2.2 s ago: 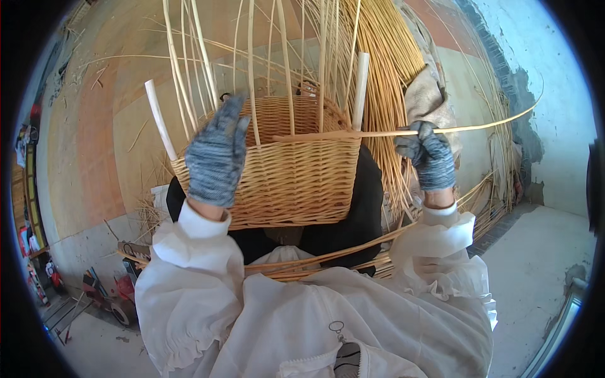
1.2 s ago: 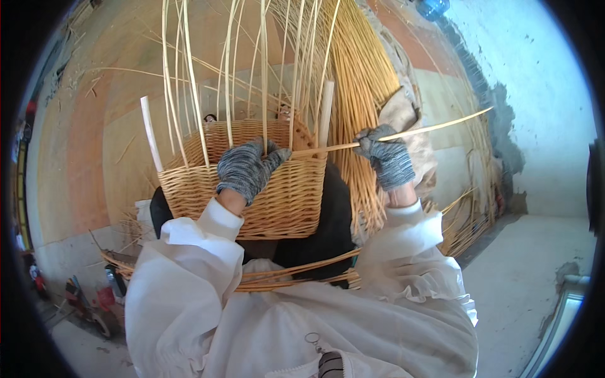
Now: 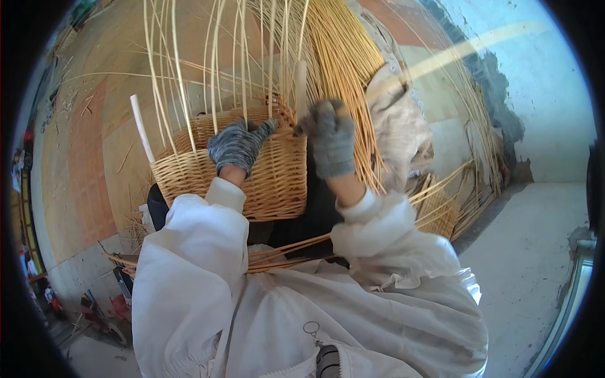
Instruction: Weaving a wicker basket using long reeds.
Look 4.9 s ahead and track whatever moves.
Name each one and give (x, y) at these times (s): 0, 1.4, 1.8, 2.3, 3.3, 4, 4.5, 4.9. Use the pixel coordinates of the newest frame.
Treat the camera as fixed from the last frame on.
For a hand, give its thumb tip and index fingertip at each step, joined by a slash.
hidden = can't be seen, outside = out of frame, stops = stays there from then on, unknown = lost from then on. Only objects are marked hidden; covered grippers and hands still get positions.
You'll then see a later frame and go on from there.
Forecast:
long weaving reed: (397, 80) (400, 108) stops
long weaving reed: hidden hidden hidden (460, 230) (319, 120) (283, 54) outside (384, 98)
small bundle of reeds: (288, 253) (364, 217) (368, 206) (320, 244) (281, 251) stops
left hand: (276, 122)/(250, 131) (305, 257)/(293, 248) (307, 249)/(299, 239) (285, 259)/(290, 245) (193, 160)/(190, 143) (243, 132)/(233, 137) (234, 121)/(228, 136) (252, 123)/(232, 136)
right hand: (325, 99)/(322, 114) (366, 161)/(366, 163) (390, 177)/(391, 178) (448, 228)/(451, 221) (302, 124)/(296, 122) (264, 66)/(266, 52) (257, 5)/outside (317, 111)/(310, 117)

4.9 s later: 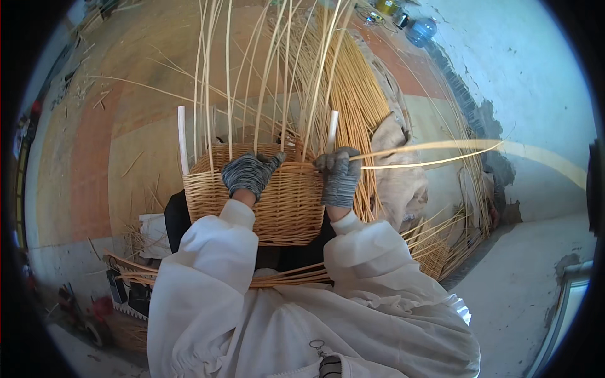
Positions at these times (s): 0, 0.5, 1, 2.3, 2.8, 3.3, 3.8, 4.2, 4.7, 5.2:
wicker basket: (260, 197) (276, 188) (264, 180) (269, 197) (252, 199) (277, 200) (262, 198) (253, 201) (253, 201) (254, 196)
long weaving reed: (397, 149) (406, 164) (364, 105) (392, 178) (344, 158) (322, 90) hidden hidden hidden hidden
long weaving reed: hidden hidden hidden hidden hidden hidden hidden hidden (348, 276) (343, 161)
small bundle of reeds: (288, 277) (288, 277) (288, 277) (288, 277) (288, 277) (288, 277) (288, 277) (272, 277) stops
left hand: (281, 157)/(258, 165) (315, 161)/(305, 158) (315, 165)/(300, 157) (375, 172)/(365, 160) (359, 166)/(355, 163) (323, 90)/(323, 84) (254, 248)/(257, 238) (232, 272)/(229, 268) (226, 275)/(236, 262) (215, 155)/(212, 161)
right hand: (342, 155)/(335, 159) (376, 156)/(376, 162) (356, 110)/(354, 110) (396, 158)/(388, 148) (325, 157)/(326, 153) (312, 157)/(322, 152) (317, 175)/(310, 157) (309, 269)/(307, 262) (432, 224)/(419, 236) (335, 155)/(327, 157)

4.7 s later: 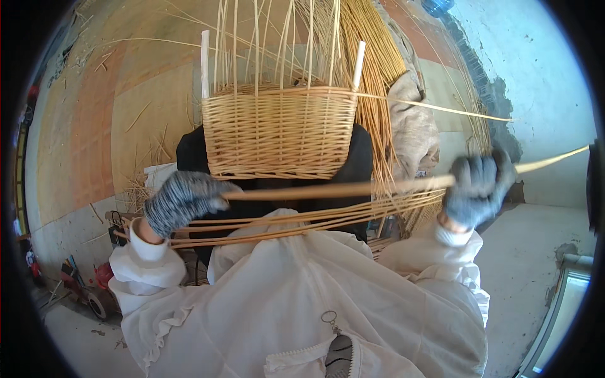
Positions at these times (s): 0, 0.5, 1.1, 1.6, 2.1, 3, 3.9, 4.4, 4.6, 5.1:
wicker basket: (279, 130) (278, 127) (284, 130) (282, 132) (274, 138) (271, 139) (277, 133) (263, 130) (277, 132) (274, 131)
long weaving reed: (406, 186) (375, 86) (384, 95) (383, 90) (277, 35) (323, 41) (312, 15) outside outside (316, 11)
left hand: (253, 202)/(266, 186) (238, 85)/(232, 93) (264, 94)/(252, 95) (274, 99)/(263, 97) (265, 84)/(251, 95) (285, 85)/(258, 94) (323, 86)/(309, 90) (312, 81)/(297, 88) (316, 81)/(303, 89) (316, 77)/(300, 86)
right hand: (483, 137)/(474, 144) (371, 83)/(361, 87) (349, 93)/(333, 98) (343, 96)/(346, 94) (269, 34)/(261, 7) (324, 60)/(318, 67) (320, 30)/(312, 5) outside (316, 3)/(323, 1) (311, 20)/(316, 1)

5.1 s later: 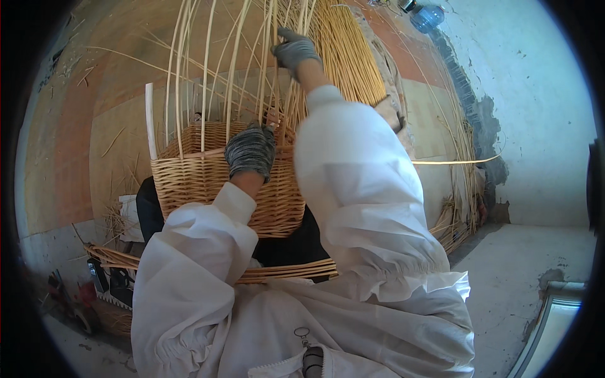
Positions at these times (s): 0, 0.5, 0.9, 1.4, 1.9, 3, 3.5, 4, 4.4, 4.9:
wicker basket: (230, 182) (235, 185) (228, 172) (243, 178) (242, 179) (263, 164) (235, 180) (232, 178) (232, 181) (236, 181)
long weaving reed: (275, 43) (406, 110) (191, 111) (418, 145) stops
left hand: (270, 126)/(256, 134) (285, 143)/(264, 146) (281, 139)/(258, 136) (283, 130)/(253, 110) (293, 163)/(290, 130) (310, 156)/(293, 109) (308, 176)/(293, 141) (287, 149)/(274, 122) (259, 155)/(258, 146) (221, 152)/(216, 144)
right hand: (271, 53)/(279, 28) (376, 120)/(347, 112) (240, 164)/(252, 156) (362, 146)/(346, 146) (318, 183)/(317, 167) (369, 145)/(366, 149) (349, 169)/(347, 168) (324, 150)/(338, 131) (282, 129)/(291, 128) (232, 113)/(234, 87)

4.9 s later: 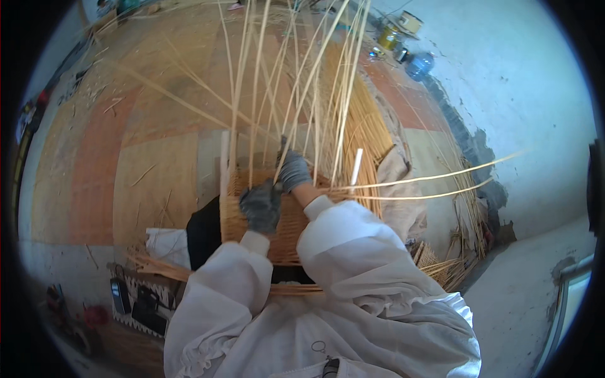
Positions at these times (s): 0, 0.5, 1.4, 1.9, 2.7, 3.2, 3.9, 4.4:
long weaving reed: hidden hidden (198, 289) (232, 268) (233, 271) (282, 260) (355, 176) (343, 171)
small bundle of reeds: (295, 288) (248, 277) (233, 297) (232, 309) (228, 310) (237, 294) (300, 293) (300, 293)
left hand: (277, 188)/(271, 181) (185, 296)/(180, 291) (175, 297)/(168, 263) (168, 284)/(171, 269) (157, 284)/(153, 268) (151, 250)/(153, 246) (222, 188)/(230, 187) (221, 188)/(224, 187)
right hand: (279, 158)/(281, 138) (273, 284)/(268, 269) (276, 300)/(271, 291) (283, 293)/(276, 286) (283, 287)/(275, 280) (287, 267)/(289, 262) (346, 197)/(343, 191) (342, 176)/(336, 172)

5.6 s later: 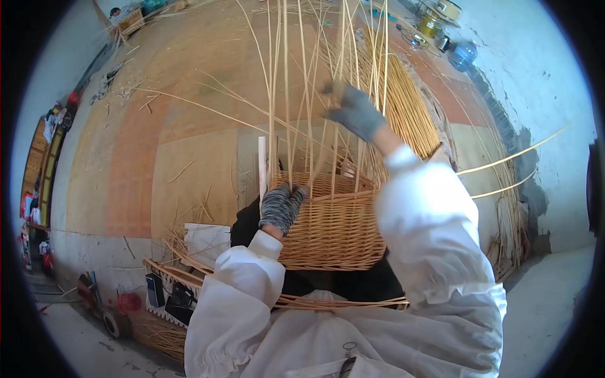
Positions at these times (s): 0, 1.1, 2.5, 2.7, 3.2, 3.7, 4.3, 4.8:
wicker basket: (326, 225) (327, 227) (327, 227) (334, 228) (339, 225) (331, 225) (334, 221) (329, 225)
long weaving reed: (336, 99) (400, 230) (388, 113) (459, 176) (469, 165) (446, 150) (428, 135) (470, 216)
left hand: (301, 189)/(294, 192) (314, 185)/(292, 186) (341, 178)/(326, 190) (346, 185)/(317, 180) (356, 177)/(334, 160) (384, 190)/(374, 188) (394, 189)/(372, 174) (399, 217)/(384, 190)
right hand: (324, 114)/(325, 94) (377, 199)/(371, 204) (388, 104)/(386, 99) (428, 169)/(421, 173) (424, 169)/(425, 165) (426, 156)/(429, 151) (409, 140)/(414, 132) (399, 212)/(403, 190)

